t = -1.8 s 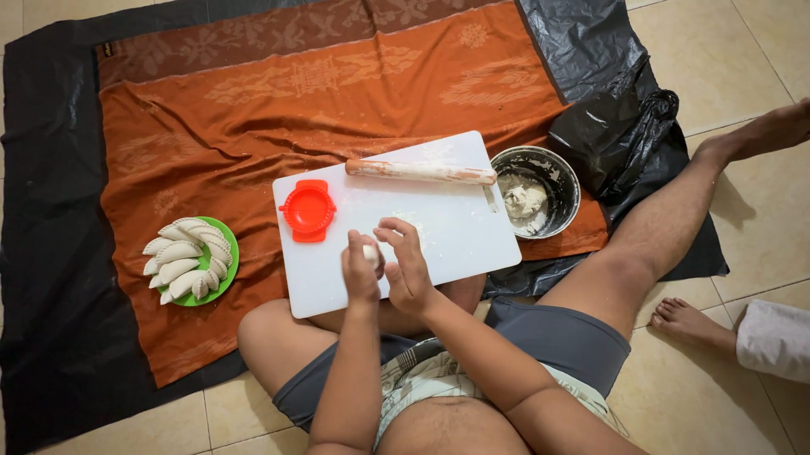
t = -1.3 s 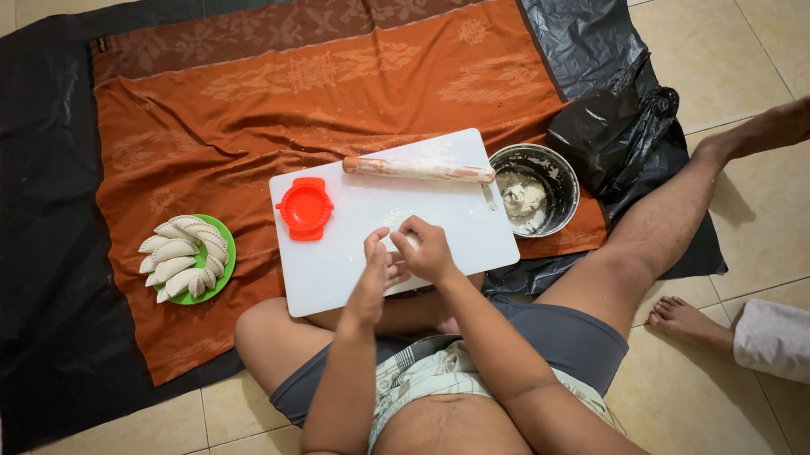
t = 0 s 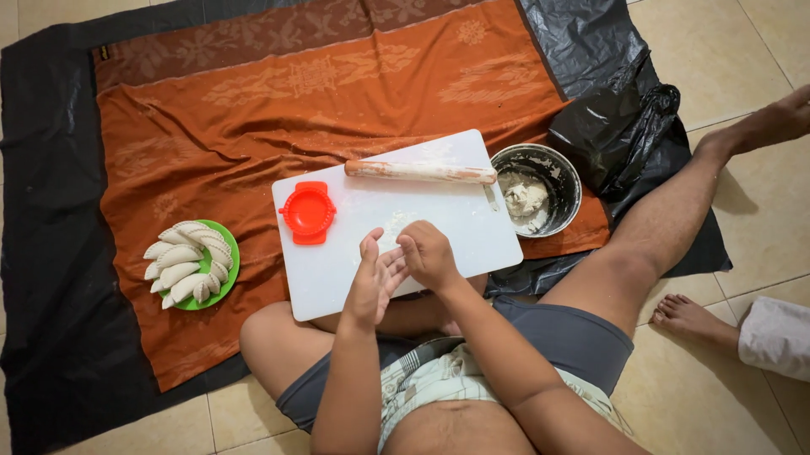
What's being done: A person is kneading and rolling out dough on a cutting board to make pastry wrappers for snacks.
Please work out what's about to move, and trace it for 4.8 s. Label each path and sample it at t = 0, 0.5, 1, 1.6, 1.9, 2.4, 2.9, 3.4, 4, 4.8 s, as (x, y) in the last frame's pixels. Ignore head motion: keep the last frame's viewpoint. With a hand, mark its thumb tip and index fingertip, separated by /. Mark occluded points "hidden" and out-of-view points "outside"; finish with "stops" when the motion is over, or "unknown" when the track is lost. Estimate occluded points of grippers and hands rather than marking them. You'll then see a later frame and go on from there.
small piece of white dough: hidden (394, 238) (363, 261) (398, 254) (414, 251) (410, 248) (405, 245) (400, 241) (386, 261) hidden
left hand: (369, 235)/(381, 226) (385, 237)/(372, 225) (328, 238)/(358, 248) (361, 238)/(358, 226) (377, 239)/(373, 228) (350, 229)/(359, 257) (370, 238)/(383, 234) (405, 248)/(397, 229) (359, 228)/(388, 232) (353, 226)/(357, 225)
right hand: (402, 234)/(398, 244) (413, 224)/(406, 209) (385, 261)/(377, 247) (386, 249)/(385, 254) (384, 255)/(408, 243) (408, 239)/(378, 235) (392, 257)/(392, 251) (423, 219)/(405, 214) (397, 285)/(377, 240) (398, 235)/(377, 223)

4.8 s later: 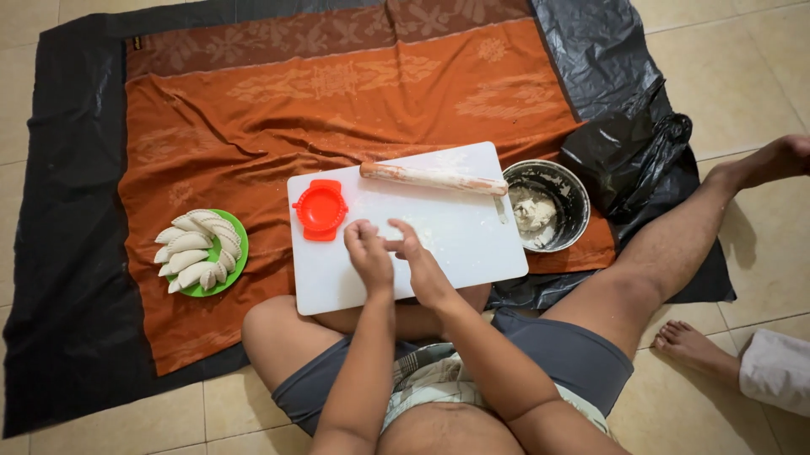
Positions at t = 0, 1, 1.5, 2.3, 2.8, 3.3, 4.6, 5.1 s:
small piece of white dough: hidden (427, 244) (433, 242) (441, 237) (362, 244) hidden (387, 257) (450, 245)
left hand: (364, 223)/(368, 222) (397, 243)/(395, 235) (374, 227)/(378, 251) (415, 245)/(408, 241) (376, 226)/(378, 244) (383, 236)/(387, 235) (400, 237)/(398, 253) (413, 249)/(412, 242)
right hand: (410, 233)/(389, 221) (413, 232)/(419, 228) (414, 245)/(396, 236) (420, 229)/(436, 231) (397, 251)/(397, 237) (405, 241)/(400, 253) (421, 258)/(400, 238) (432, 232)/(441, 234)

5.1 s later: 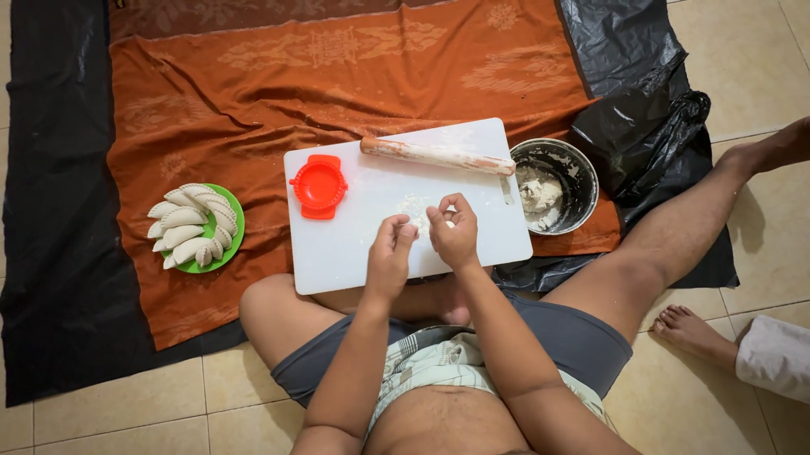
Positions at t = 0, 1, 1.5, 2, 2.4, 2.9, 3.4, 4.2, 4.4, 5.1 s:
small piece of white dough: (449, 222) hidden hidden hidden hidden (444, 236) (431, 230) (409, 219) (406, 213) (419, 220)
left hand: (412, 226)/(410, 219) (366, 206)/(398, 213) (341, 214)/(356, 210) (344, 216)/(353, 219) (345, 223)/(352, 226) (347, 222)/(352, 226) (356, 223)/(359, 228) (365, 221)/(368, 225) (368, 223)/(371, 225) (365, 219)/(344, 200)
right hand: (431, 208)/(440, 211) (406, 234)/(400, 231) (410, 207)/(420, 207) (405, 282)/(417, 243) (409, 250)/(402, 233) (453, 251)/(449, 234) (427, 259)/(421, 244) (420, 249)/(425, 222) (424, 238)/(418, 218) (426, 224)/(431, 206)

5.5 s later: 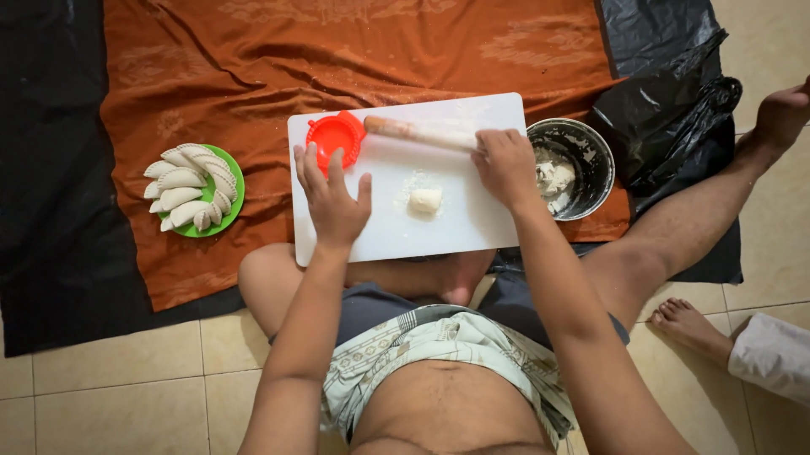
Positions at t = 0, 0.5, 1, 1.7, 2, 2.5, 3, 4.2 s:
floured wooden rolling pin: (440, 136) (422, 189) (426, 195) (421, 166) (423, 173) (426, 190) (425, 176) (430, 195)
left hand: (368, 173)/(344, 151) (404, 147)/(369, 120) (407, 167)/(370, 143) (394, 114)/(355, 95) (394, 140)/(361, 119) (408, 172)/(388, 145) (400, 145)/(378, 104) (412, 176)/(383, 153)
right hand: (474, 158)/(476, 137) (444, 169)/(458, 149) (446, 179)/(464, 158) (447, 112)/(472, 106) (451, 134)/(469, 129) (460, 169)/(477, 146) (454, 136)/(466, 107) (450, 174)/(472, 134)

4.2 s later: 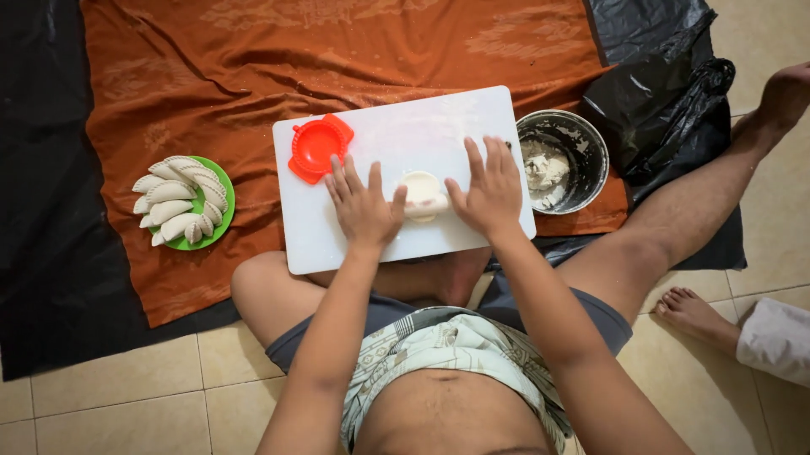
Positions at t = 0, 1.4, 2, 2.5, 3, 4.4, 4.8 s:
floured wooden rolling pin: (427, 205) (429, 182) (465, 170) (463, 178) (427, 210) (424, 218) (419, 200)
left hand: (407, 187)/(377, 165) (410, 161)/(379, 141) (442, 238)/(430, 210) (408, 188)/(404, 190) (404, 193)/(370, 169) (380, 209)/(369, 177) (378, 179)/(362, 141)
right hand: (446, 182)/(466, 141) (441, 161)/(465, 136) (492, 193)/(508, 177) (491, 199)/(512, 189) (433, 217)/(442, 172) (436, 213)/(458, 178) (436, 167)/(460, 149)

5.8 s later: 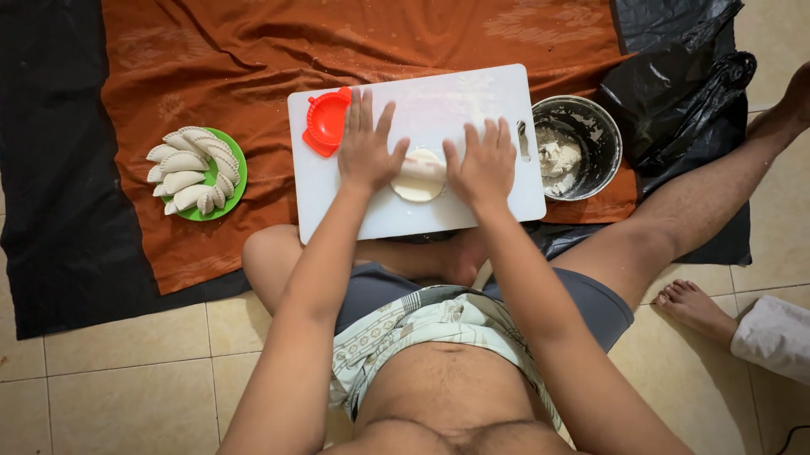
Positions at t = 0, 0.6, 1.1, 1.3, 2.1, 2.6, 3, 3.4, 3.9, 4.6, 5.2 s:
small piece of white dough: (419, 176) (419, 176) (419, 176) (419, 176) (435, 144) (427, 163) (426, 151) stops
floured wooden rolling pin: (427, 168) (433, 147) (435, 182) (446, 182) (503, 134) (504, 134) (500, 139) (486, 153) (447, 199) (431, 195) (426, 163)
left hand: (410, 138)/(392, 103) (417, 113)/(390, 86) (422, 199)/(397, 166) (414, 201)/(401, 178) (426, 161)/(420, 159) (417, 183)/(408, 173) (441, 220)/(438, 217) (425, 204)/(401, 177) (427, 185)/(403, 152) (410, 167)/(382, 142) (405, 110)/(383, 88)
right hand: (443, 143)/(467, 129) (457, 92)/(473, 76) (451, 188)/(462, 161) (479, 196)/(480, 169) (522, 163)/(544, 144) (519, 166)/(542, 146) (519, 168)/(540, 149) (512, 174)/(530, 153) (478, 209)/(473, 187) (450, 183)/(468, 156) (449, 116)/(469, 97)

